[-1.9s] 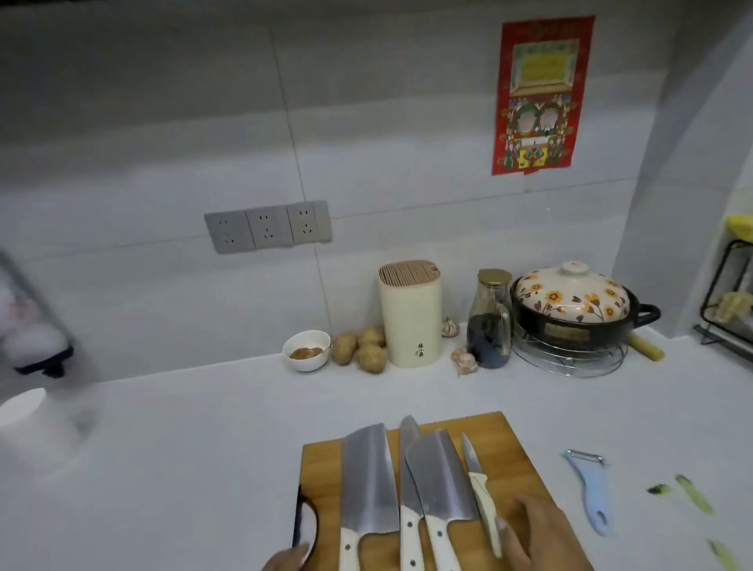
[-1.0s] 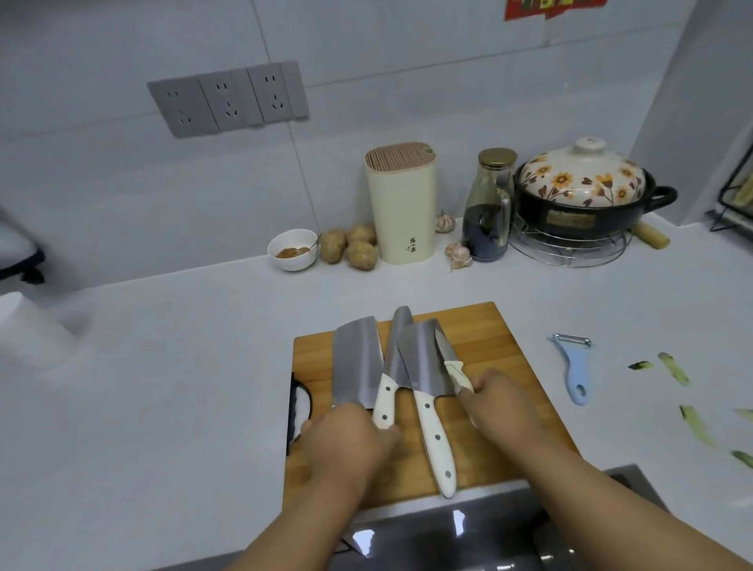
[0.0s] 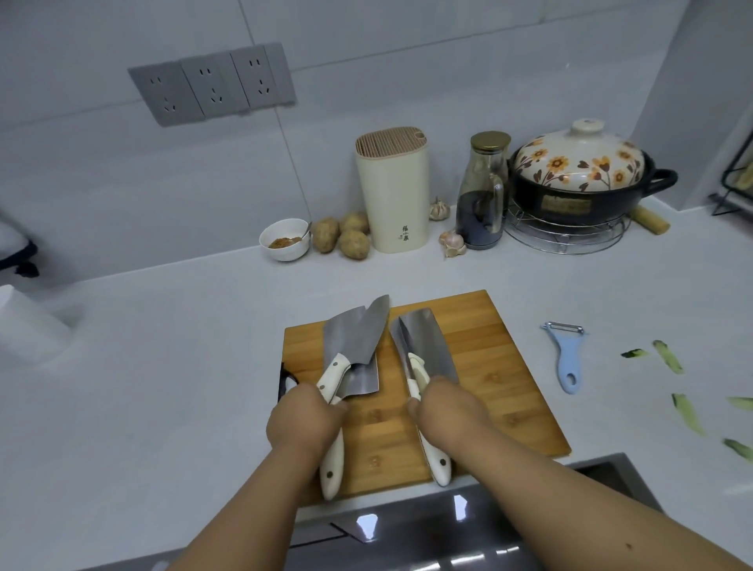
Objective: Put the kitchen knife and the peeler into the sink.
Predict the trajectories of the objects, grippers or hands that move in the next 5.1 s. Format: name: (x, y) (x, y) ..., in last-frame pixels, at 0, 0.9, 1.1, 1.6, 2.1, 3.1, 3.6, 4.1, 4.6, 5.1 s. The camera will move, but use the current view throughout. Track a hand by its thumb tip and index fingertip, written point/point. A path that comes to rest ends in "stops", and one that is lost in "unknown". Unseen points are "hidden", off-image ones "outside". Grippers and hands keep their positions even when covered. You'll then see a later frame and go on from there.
white-handled cleaver and chef's knife: (345, 367) (593, 372) outside hidden outside outside outside outside stops
white-handled cleaver and paring knife: (426, 367) (723, 430) outside hidden hidden outside outside outside stops
left hand: (339, 398)/(323, 405) (593, 418)/(556, 411) outside/(714, 494) unknown
right hand: (414, 396)/(430, 396) (737, 465)/outside outside unknown

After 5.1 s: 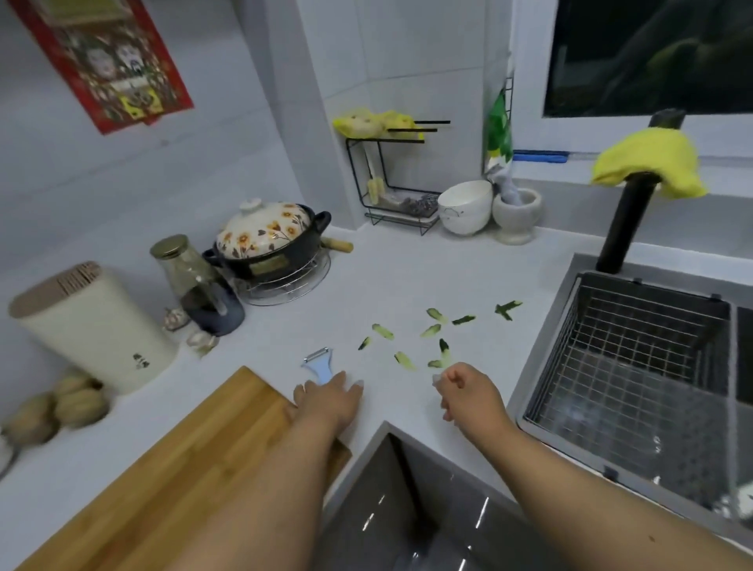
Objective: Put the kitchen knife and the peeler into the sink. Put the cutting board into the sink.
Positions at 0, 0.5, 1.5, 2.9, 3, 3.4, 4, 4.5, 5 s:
light blue peeler: (320, 366) (434, 349) outside hidden hidden hidden hidden hidden hidden
bamboo cutting board: (188, 483) (188, 483) (188, 483) (188, 483) (188, 483) (196, 531) (228, 511) (450, 401) outside
left hand: (357, 382)/(346, 384) (437, 365)/(431, 346) outside (201, 476)/(204, 475) (144, 510)/(140, 506) outside outside/(74, 567) (309, 365)/(320, 370) (649, 305)/(659, 310)
right hand: (439, 374)/(442, 390) (475, 352)/(468, 370) outside (342, 391)/(342, 399) (315, 402)/(319, 406) (270, 423)/(292, 413) (305, 376)/(325, 386) (600, 321)/(571, 346) outside

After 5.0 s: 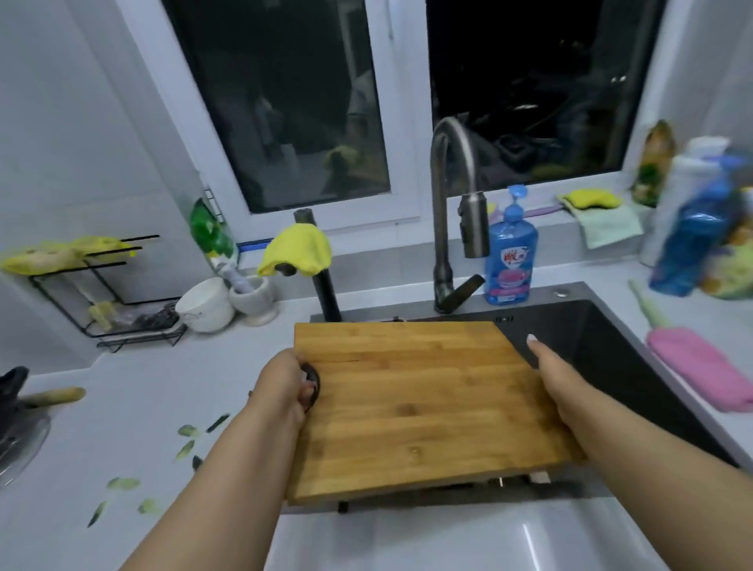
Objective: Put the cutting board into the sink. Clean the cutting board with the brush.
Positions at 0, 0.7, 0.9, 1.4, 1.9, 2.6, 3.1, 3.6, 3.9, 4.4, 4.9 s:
bamboo cutting board: (424, 403) (534, 389) (537, 399) (527, 424) (519, 433) (524, 418) stops
light green toothbrush-style brush: (648, 306) (648, 306) (648, 306) (648, 306) (648, 306) (651, 299) (602, 287) (549, 282) (545, 288) stops
left hand: (306, 363)/(310, 365) (460, 356)/(459, 360) (468, 375)/(471, 383) (463, 403)/(474, 408) (456, 411)/(454, 433) (504, 345)/(499, 339) (482, 301)/(486, 289) (456, 255)/(466, 254) (473, 290)/(471, 285) (468, 298)/(458, 301) (457, 298)/(457, 302)
right hand: (523, 334)/(527, 364) (615, 352)/(616, 384) (613, 352)/(618, 389) (598, 384)/(606, 417) (567, 383)/(572, 417) (636, 314)/(650, 325) (596, 287)/(602, 286) (560, 274)/(551, 279) (552, 278)/(543, 280) stops

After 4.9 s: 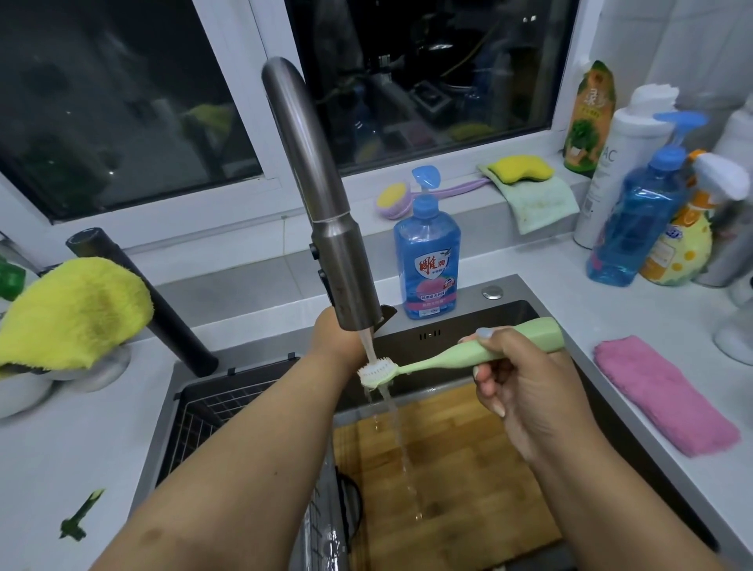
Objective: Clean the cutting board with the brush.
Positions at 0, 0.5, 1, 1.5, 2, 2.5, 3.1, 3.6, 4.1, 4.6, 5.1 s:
bamboo cutting board: (453, 485) (453, 485) (453, 485) (453, 485) (453, 485) (453, 485) (453, 485) (453, 485) (453, 485) (445, 492) (467, 470)
light green toothbrush-style brush: (465, 353) (465, 351) (463, 353) (465, 355) (461, 352) (504, 280) (498, 213) (511, 240) (468, 461) (511, 489) (431, 476)
left hand: (364, 314)/(366, 319) (369, 315)/(364, 318) (368, 317)/(362, 320) (368, 317)/(359, 323) (368, 322)/(364, 328) (380, 247)/(382, 199) (387, 207)/(423, 160) (376, 221)/(388, 156) (376, 465)/(377, 477) (357, 476)/(387, 506) (353, 426)/(369, 452)
right hand: (475, 333)/(459, 344) (476, 332)/(461, 341) (474, 333)/(457, 343) (475, 333)/(459, 346) (472, 333)/(455, 344) (515, 262)/(505, 267) (511, 202)/(499, 208) (534, 235)/(512, 224) (492, 435)/(462, 451) (515, 488)/(507, 482) (441, 498)/(433, 450)

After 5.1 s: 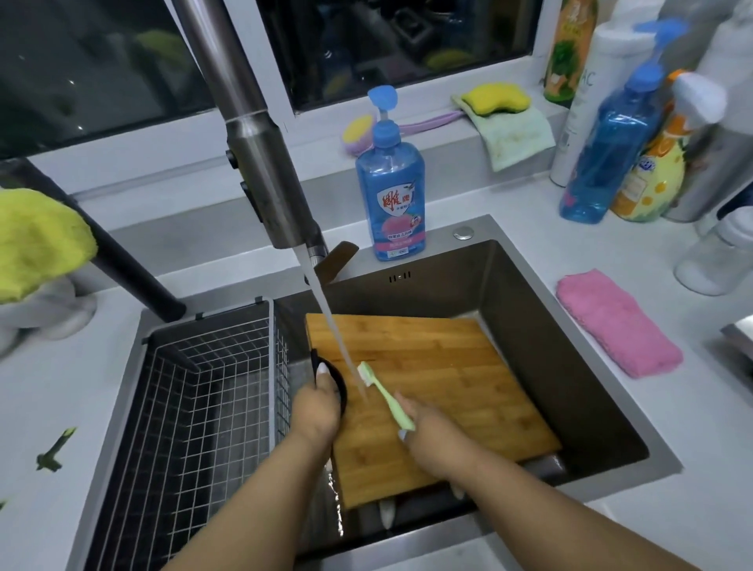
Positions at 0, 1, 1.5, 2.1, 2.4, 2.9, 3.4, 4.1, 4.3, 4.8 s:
bamboo cutting board: (426, 398) (310, 348) (287, 347) (311, 371) (338, 381) (363, 403) (355, 422) (356, 435) (362, 436) (381, 417)
light green toothbrush-style brush: (394, 406) (334, 378) (343, 356) (359, 360) (345, 394) (386, 408) (388, 432) (424, 440) (433, 438) (422, 412)
left hand: (317, 362)/(336, 387) (296, 360)/(305, 342) (299, 364)/(306, 342) (291, 364)/(306, 364) (293, 364)/(306, 377) (292, 363)/(304, 370) (293, 367)/(307, 375) (291, 368)/(301, 382) (294, 373)/(301, 381) (292, 365)/(302, 376)
right hand: (401, 423)/(396, 383) (341, 401)/(339, 358) (349, 373)/(346, 341) (370, 376)/(363, 343) (352, 406)/(338, 373) (390, 412)/(373, 382) (394, 433)/(371, 409) (433, 449)/(400, 430) (440, 442)/(412, 421) (428, 418)/(415, 394)

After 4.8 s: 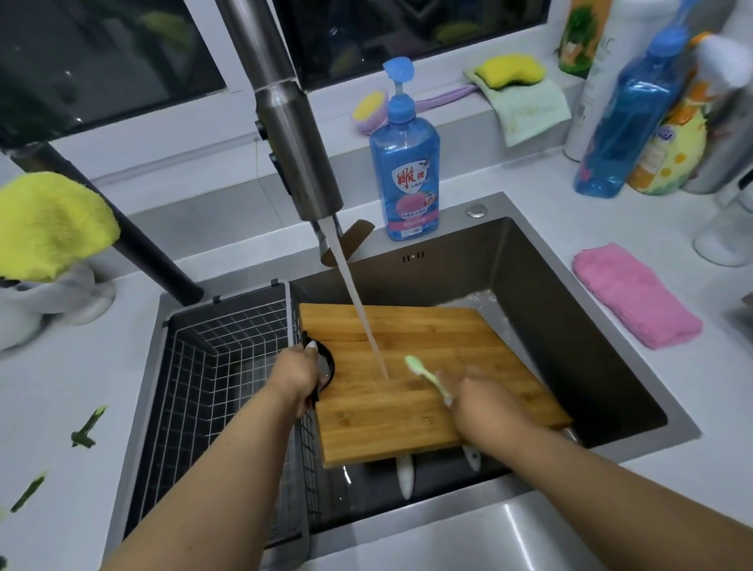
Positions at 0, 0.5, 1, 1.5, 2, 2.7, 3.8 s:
bamboo cutting board: (418, 377) (421, 379) (425, 392) (421, 387) (417, 391) (413, 396) (419, 371)
light green toothbrush-style brush: (440, 386) (411, 385) (425, 355) (422, 332) (401, 329) (400, 345) (507, 378)
left hand: (311, 343)/(320, 355) (331, 325)/(357, 354) (330, 354)/(354, 374) (326, 343)/(353, 365) (320, 337)/(339, 366) (310, 338)/(328, 369) (318, 330)/(329, 343)
right hand: (447, 392)/(433, 369) (416, 393)/(403, 367) (434, 363)/(428, 346) (431, 339)/(422, 327) (409, 338)/(398, 321) (404, 353)/(400, 335) (513, 389)/(509, 383)

